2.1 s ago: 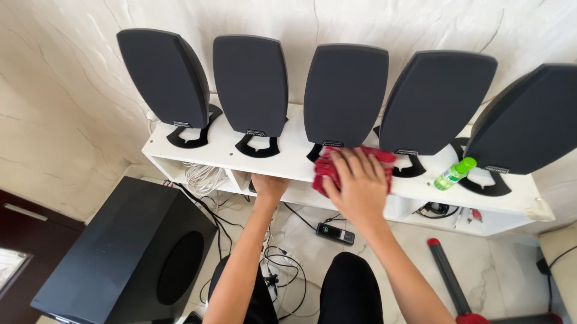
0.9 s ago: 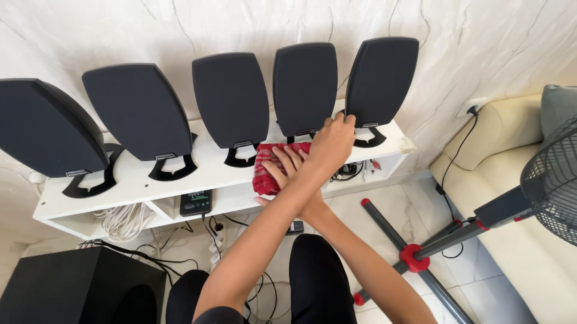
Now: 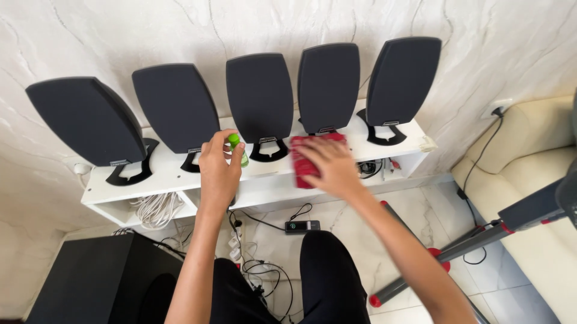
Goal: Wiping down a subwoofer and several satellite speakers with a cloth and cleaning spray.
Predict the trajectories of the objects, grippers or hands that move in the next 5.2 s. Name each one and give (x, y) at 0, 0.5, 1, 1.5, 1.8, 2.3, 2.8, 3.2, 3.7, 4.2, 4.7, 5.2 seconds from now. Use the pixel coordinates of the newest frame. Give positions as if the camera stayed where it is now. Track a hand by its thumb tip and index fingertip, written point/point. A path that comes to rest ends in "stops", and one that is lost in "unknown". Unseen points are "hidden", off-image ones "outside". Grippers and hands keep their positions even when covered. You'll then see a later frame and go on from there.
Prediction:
red plaid cloth: (316, 157) (347, 150) (370, 152) (436, 245) (421, 147) (431, 152) (419, 131) (416, 131) (417, 132) (451, 153) (444, 148) (395, 150)
small green spray bottle: (237, 149) (297, 138) (298, 144) stops
small clear plastic cap: (426, 141) (426, 141) (426, 141) hidden hidden hidden (389, 142) (386, 139) (380, 142) (380, 147) (375, 146) (366, 136)
left hand: (244, 146)/(237, 134) (305, 141)/(302, 124) (334, 153)/(336, 134) (434, 155)/(441, 150) (393, 155)/(392, 138) (391, 148)/(391, 136) (393, 149)/(392, 138) (392, 148)/(392, 135) (388, 148)/(386, 137) (386, 150)/(384, 141) (382, 150)/(379, 141) (375, 139)/(374, 122)
right hand: (303, 179)/(299, 147) (332, 169)/(335, 135) (357, 178)/(358, 152) (453, 249)/(444, 244) (427, 145)/(430, 133) (438, 134)/(428, 132) (405, 118)/(401, 113) (404, 119)/(401, 113) (408, 124)/(406, 114) (458, 157)/(452, 132) (444, 142)/(446, 132) (380, 165)/(377, 138)

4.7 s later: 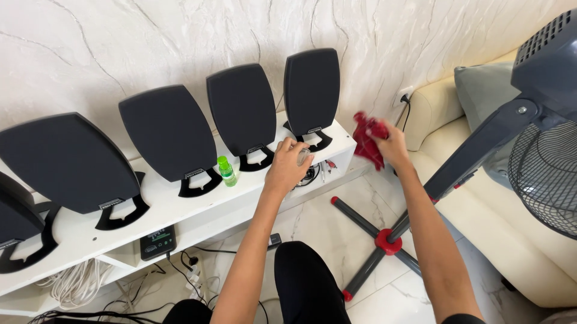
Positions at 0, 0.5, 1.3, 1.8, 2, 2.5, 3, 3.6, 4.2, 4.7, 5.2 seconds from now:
red plaid cloth: (369, 140) (324, 154) (400, 216) (378, 210) (372, 210) (375, 213) (373, 207) (280, 171) (297, 163) (221, 229) (221, 222)
small green spray bottle: (226, 171) (226, 171) (226, 171) (226, 171) (226, 171) (226, 171) (226, 171) (225, 173) (260, 220) (217, 278) (201, 284)
small clear plastic cap: (304, 155) (291, 151) (338, 144) (359, 142) (359, 142) (359, 142) (358, 139) stops
left hand: (313, 156)/(308, 148) (302, 149)/(297, 133) (364, 157)/(366, 142) (364, 147)/(365, 136) (364, 148)/(361, 138) (361, 150)/(362, 140) (356, 145)/(354, 133) (235, 175)/(218, 160) (265, 224)/(254, 205) (220, 282)/(210, 265) (201, 287)/(190, 269)
right hand: (367, 134)/(367, 125) (315, 170)/(305, 146) (426, 213)/(416, 206) (406, 201)/(396, 194) (398, 200)/(387, 193) (405, 209)/(384, 197) (407, 197)/(398, 194) (279, 205)/(259, 175) (287, 182)/(278, 160) (203, 252)/(201, 219) (196, 233)/(202, 204)

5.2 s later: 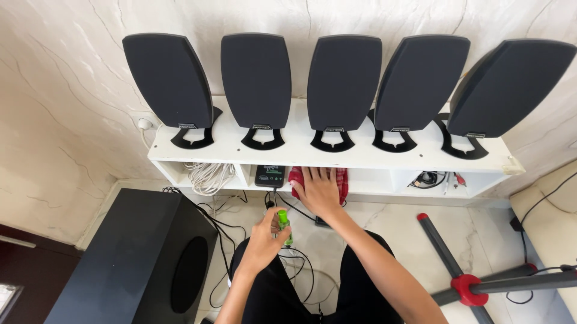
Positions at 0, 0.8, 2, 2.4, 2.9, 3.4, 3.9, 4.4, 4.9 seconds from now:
red plaid cloth: (319, 184) (366, 176) (440, 261) (438, 268) (442, 269) (443, 271) (446, 266) (442, 266) (442, 263)
small green spray bottle: (285, 227) (302, 221) hidden hidden hidden hidden hidden hidden hidden
black cable bundle with red plugs: (433, 180) (433, 180) (433, 180) (416, 177) (451, 176) (440, 179) (438, 174) (436, 180) (445, 178)
left hand: (289, 229)/(285, 210) (310, 225)/(305, 205) (421, 237)/(423, 220) (465, 173)/(444, 154) (459, 155)/(450, 150) (453, 159)/(446, 152) (463, 160)/(452, 139) (454, 156)/(447, 148) (422, 187)/(439, 162)
right hand: (296, 182)/(310, 161) (345, 165)/(353, 155) (463, 259)/(450, 246) (465, 267)/(456, 256) (471, 268)/(460, 257) (468, 269)/(458, 257) (475, 265)/(463, 253) (469, 265)/(458, 254) (467, 261)/(456, 250)

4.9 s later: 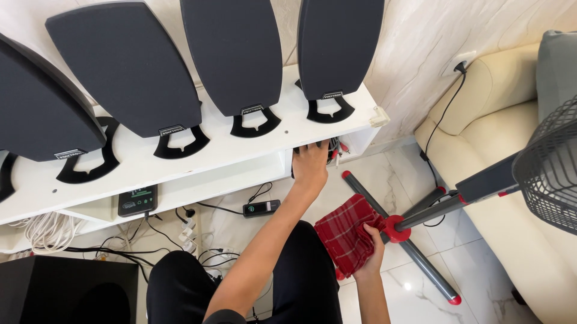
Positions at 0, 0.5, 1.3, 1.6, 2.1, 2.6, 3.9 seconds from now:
red plaid cloth: (349, 234) (348, 233) (375, 197) (218, 162) (175, 173) (105, 164) outside
left hand: (316, 163)/(324, 133) (321, 155)/(324, 128) (256, 195)/(258, 185) (149, 190)/(139, 173) (109, 210)/(103, 192) (34, 215)/(27, 191) (337, 24)/outside
right hand: (368, 226)/(360, 216) (366, 225)/(359, 216) (362, 202)/(380, 182) (203, 195)/(182, 152) (172, 198)/(135, 163) (89, 197)/(49, 153) outside

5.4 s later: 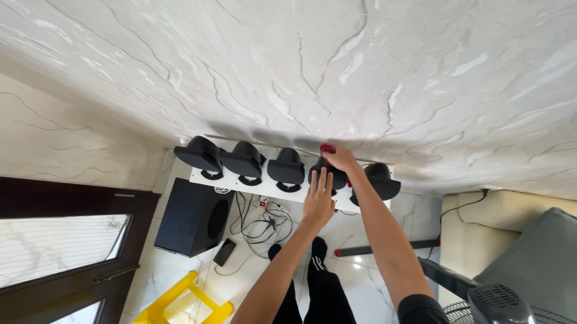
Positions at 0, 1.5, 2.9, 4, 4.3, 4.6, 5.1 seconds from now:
red plaid cloth: (328, 150) (325, 157) (271, 148) (244, 143) (202, 148) (200, 140) (206, 139)
left hand: (331, 199)/(330, 173) (328, 203)/(326, 173) (277, 196)/(280, 172) (240, 186)/(240, 165) (202, 179)/(201, 161) (195, 180)/(197, 158) (205, 179)/(206, 156)
right hand: (320, 153)/(324, 147) (325, 160)/(328, 155) (270, 152)/(272, 145) (244, 146)/(249, 141) (198, 152)/(200, 140) (194, 145)/(207, 148) (206, 142)/(209, 137)

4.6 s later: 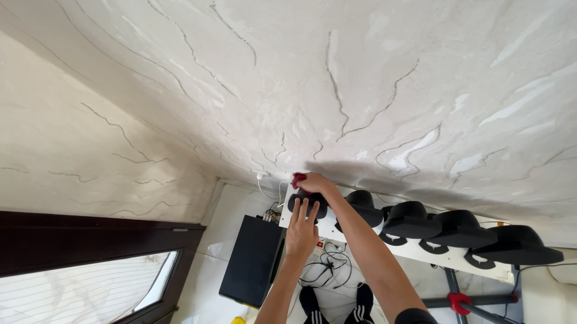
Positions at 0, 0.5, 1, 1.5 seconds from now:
red plaid cloth: (298, 180) (310, 181) (386, 276) outside
left hand: (311, 227)/(316, 204) (315, 225)/(319, 201) (378, 268)/(377, 239) outside
right hand: (294, 186)/(303, 189) (311, 185)/(312, 179) (418, 266)/(392, 257) (420, 300)/(408, 304)

